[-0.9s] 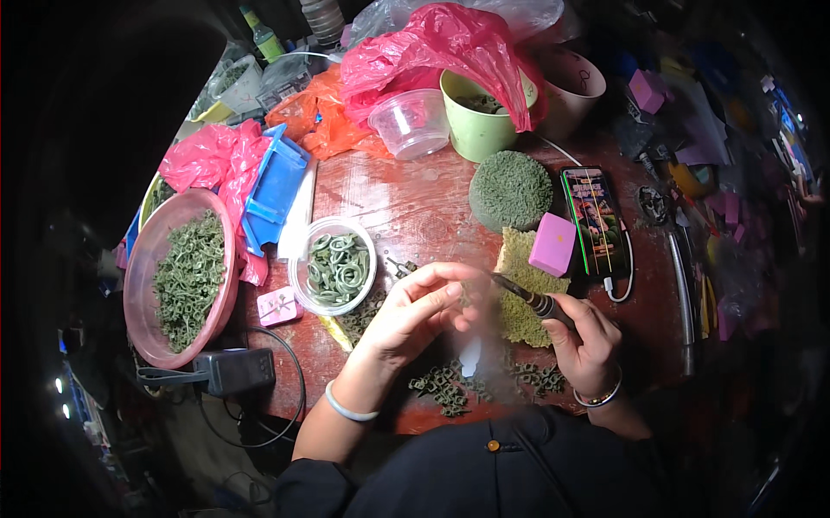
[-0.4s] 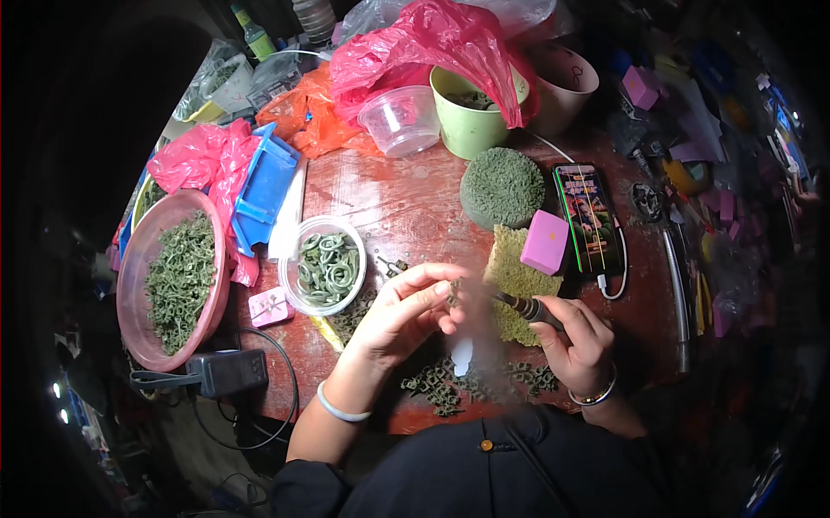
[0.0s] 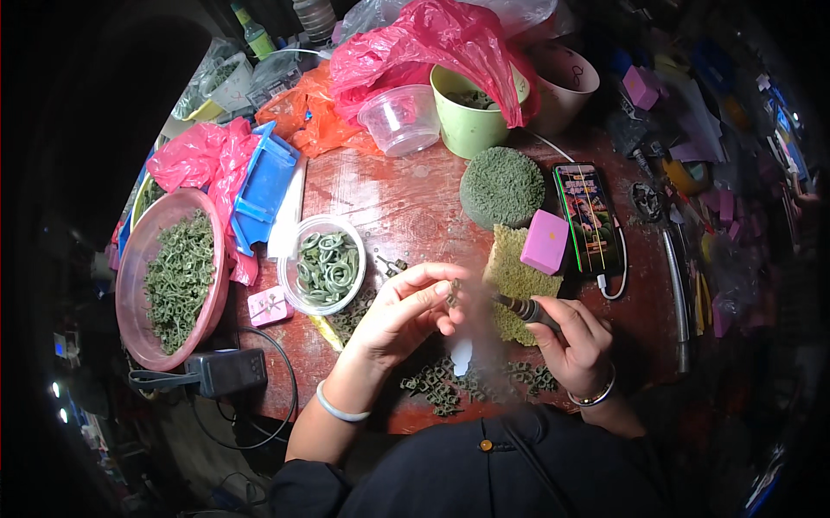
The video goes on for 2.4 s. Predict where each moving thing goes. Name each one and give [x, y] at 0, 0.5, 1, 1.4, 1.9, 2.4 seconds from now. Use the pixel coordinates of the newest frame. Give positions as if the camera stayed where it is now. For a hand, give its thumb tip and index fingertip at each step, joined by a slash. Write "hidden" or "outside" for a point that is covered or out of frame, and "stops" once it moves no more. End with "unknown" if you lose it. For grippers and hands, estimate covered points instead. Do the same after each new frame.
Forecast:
black-handled soldering iron: [529, 311] [530, 310] [531, 312] [557, 307] [525, 318] hidden
right hand: [527, 322]/[540, 298] [528, 323]/[541, 297] [532, 321]/[544, 297] [554, 320]/[568, 298] [524, 332]/[537, 307] unknown

